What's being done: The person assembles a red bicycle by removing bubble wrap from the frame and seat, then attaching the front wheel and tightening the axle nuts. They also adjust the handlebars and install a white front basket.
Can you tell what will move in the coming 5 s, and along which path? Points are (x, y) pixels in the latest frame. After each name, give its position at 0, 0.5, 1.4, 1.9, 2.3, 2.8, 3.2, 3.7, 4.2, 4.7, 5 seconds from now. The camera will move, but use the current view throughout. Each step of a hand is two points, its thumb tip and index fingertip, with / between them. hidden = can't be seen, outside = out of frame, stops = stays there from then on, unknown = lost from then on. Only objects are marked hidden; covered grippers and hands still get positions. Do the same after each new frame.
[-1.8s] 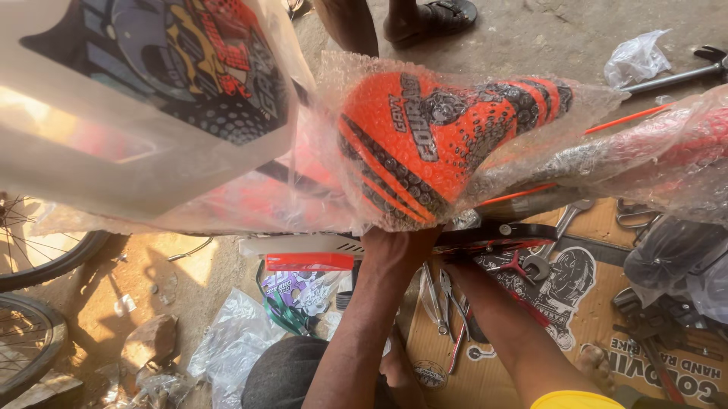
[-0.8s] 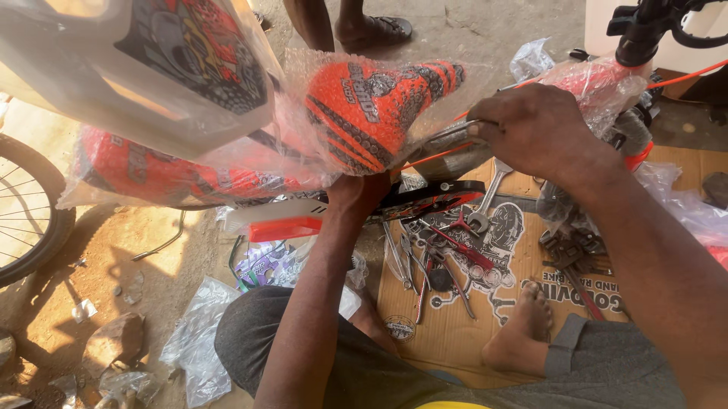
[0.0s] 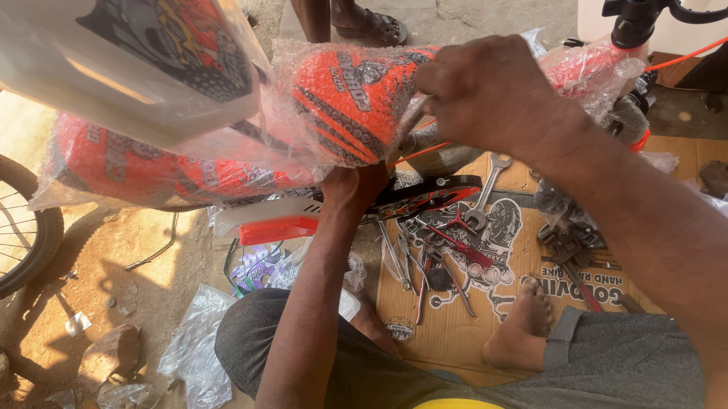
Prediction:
silver metal wrench: (422, 105) (484, 137) (434, 189) (457, 138) (463, 157) (450, 178) (456, 147) (442, 124) (460, 155) (432, 180) (442, 124)
left hand: (393, 147)/(376, 129) (389, 163)/(382, 134) (390, 157)/(385, 138) (392, 160)/(385, 141) (393, 162)/(389, 143) (395, 163)/(390, 143) (388, 152)/(384, 128) (385, 155)/(382, 126) (400, 153)/(395, 132) (392, 160)/(387, 149) (388, 149)/(387, 132)
right hand: (443, 97)/(444, 91) (471, 132)/(466, 118) (429, 169)/(432, 167) (429, 160)/(439, 157) (430, 168)/(444, 167) (426, 170)/(435, 172) (421, 161)/(438, 157) (437, 144)/(442, 142) (437, 166)/(445, 160) (418, 169)/(424, 170) (435, 145)/(443, 140)

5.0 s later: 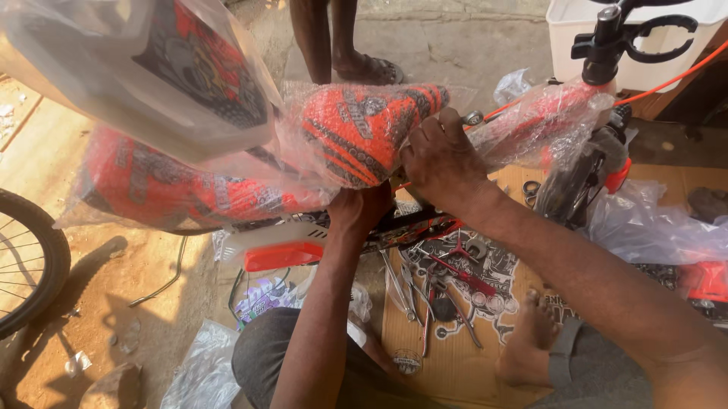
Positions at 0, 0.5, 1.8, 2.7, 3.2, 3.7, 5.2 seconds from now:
silver metal wrench: (435, 145) (449, 162) (453, 174) (434, 145) (450, 151) (421, 195) (436, 146)
left hand: (385, 169)/(383, 154) (382, 177)/(381, 169) (384, 172)/(379, 157) (379, 170)/(374, 151) (381, 170)/(378, 160) (388, 178)/(381, 165) (377, 186)/(375, 162)
right hand: (428, 165)/(436, 160) (427, 180)/(436, 175) (422, 182)/(432, 176) (423, 160)/(428, 157) (421, 175)/(430, 170) (411, 188)/(420, 192) (425, 161)/(433, 160)

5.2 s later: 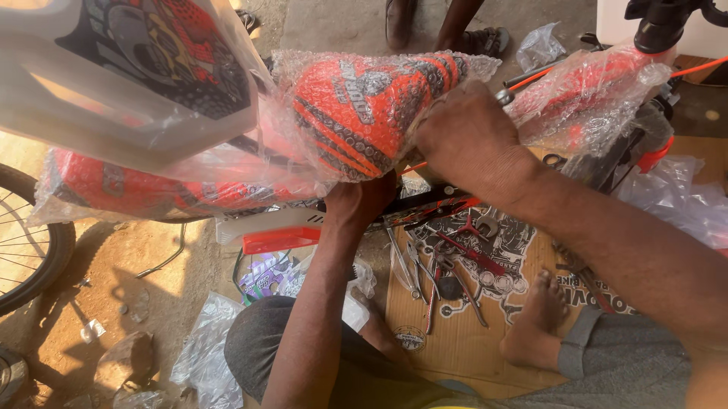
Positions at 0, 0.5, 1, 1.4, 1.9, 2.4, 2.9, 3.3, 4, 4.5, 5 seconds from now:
silver metal wrench: (455, 125) (460, 156) (453, 126) (449, 132) (461, 153) (438, 175) (453, 135) (457, 170) (440, 175) (459, 152) (466, 135)
left hand: (387, 167)/(384, 141) (386, 159)/(383, 143) (386, 153)/(382, 136) (383, 157)/(381, 146) (400, 157)/(389, 147) (396, 154)/(388, 143) (395, 147)/(387, 140) (393, 152)/(392, 141) (397, 153)/(392, 140) (394, 155)/(386, 144) (395, 146)/(390, 128)
right hand: (442, 142)/(451, 142) (429, 158)/(445, 161) (445, 131)/(448, 134) (443, 144)/(447, 144) (448, 161)/(461, 158) (429, 155)/(440, 158) (437, 145)/(454, 133) (440, 161)/(445, 162) (436, 167)/(444, 174) (430, 151)/(449, 157) (460, 143)/(471, 141)

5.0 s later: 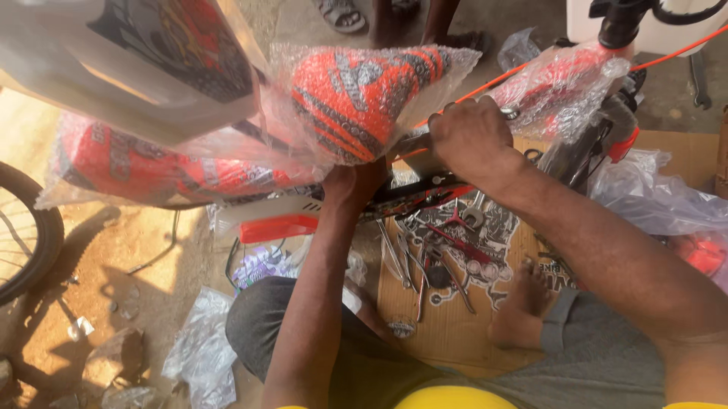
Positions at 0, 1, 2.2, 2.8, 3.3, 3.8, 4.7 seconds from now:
silver metal wrench: (453, 132) (446, 129) (451, 154) (423, 171) (444, 147) (437, 130) (444, 121)
right hand: (448, 139)/(458, 137) (436, 141)/(447, 139) (433, 157)/(438, 154) (416, 164)/(422, 170) (418, 150)/(442, 153) (434, 137)/(443, 133) (438, 131)/(443, 130)

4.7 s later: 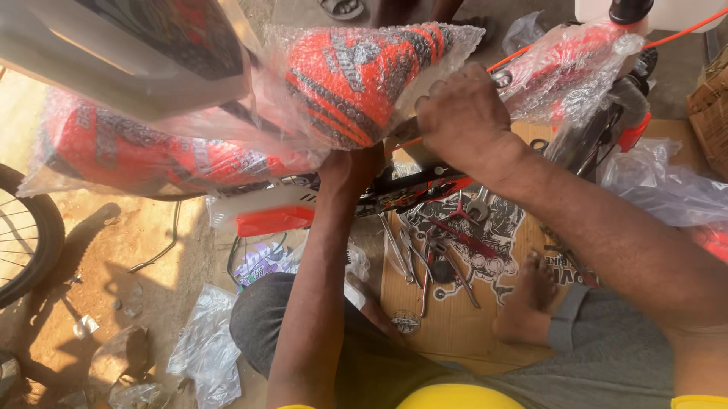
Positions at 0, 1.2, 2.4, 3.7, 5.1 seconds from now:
silver metal wrench: (446, 108) (432, 94) (452, 136) (454, 113) (453, 135)
right hand: (440, 119)/(445, 117) (432, 96)/(440, 101) (436, 139)/(454, 142) (459, 124)/(470, 118) (450, 143)/(465, 141)

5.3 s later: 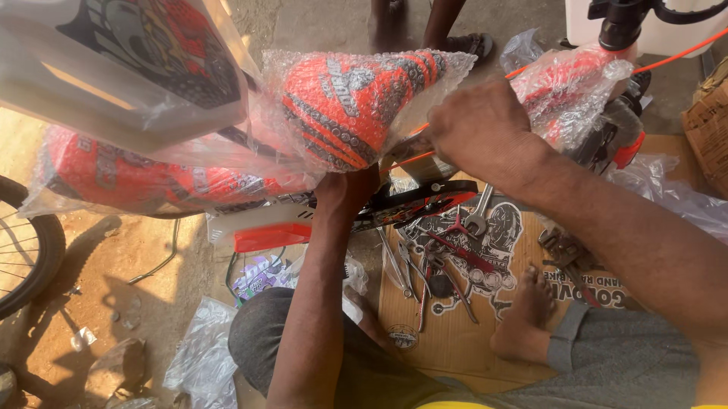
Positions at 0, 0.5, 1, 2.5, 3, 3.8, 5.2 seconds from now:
silver metal wrench: (444, 131) (438, 171) (436, 135) (452, 149) (452, 152) (451, 156) (427, 176)
left hand: (380, 151)/(370, 130) (376, 165)/(363, 149) (365, 151)/(361, 133) (373, 160)/(365, 145) (378, 159)/(369, 152) (371, 172)/(363, 159) (366, 162)/(364, 159)
right hand: (437, 136)/(456, 132) (428, 153)/(441, 159) (438, 131)/(445, 126) (455, 146)/(465, 158) (443, 161)/(464, 158) (454, 157)/(467, 164) (424, 169)/(433, 170)

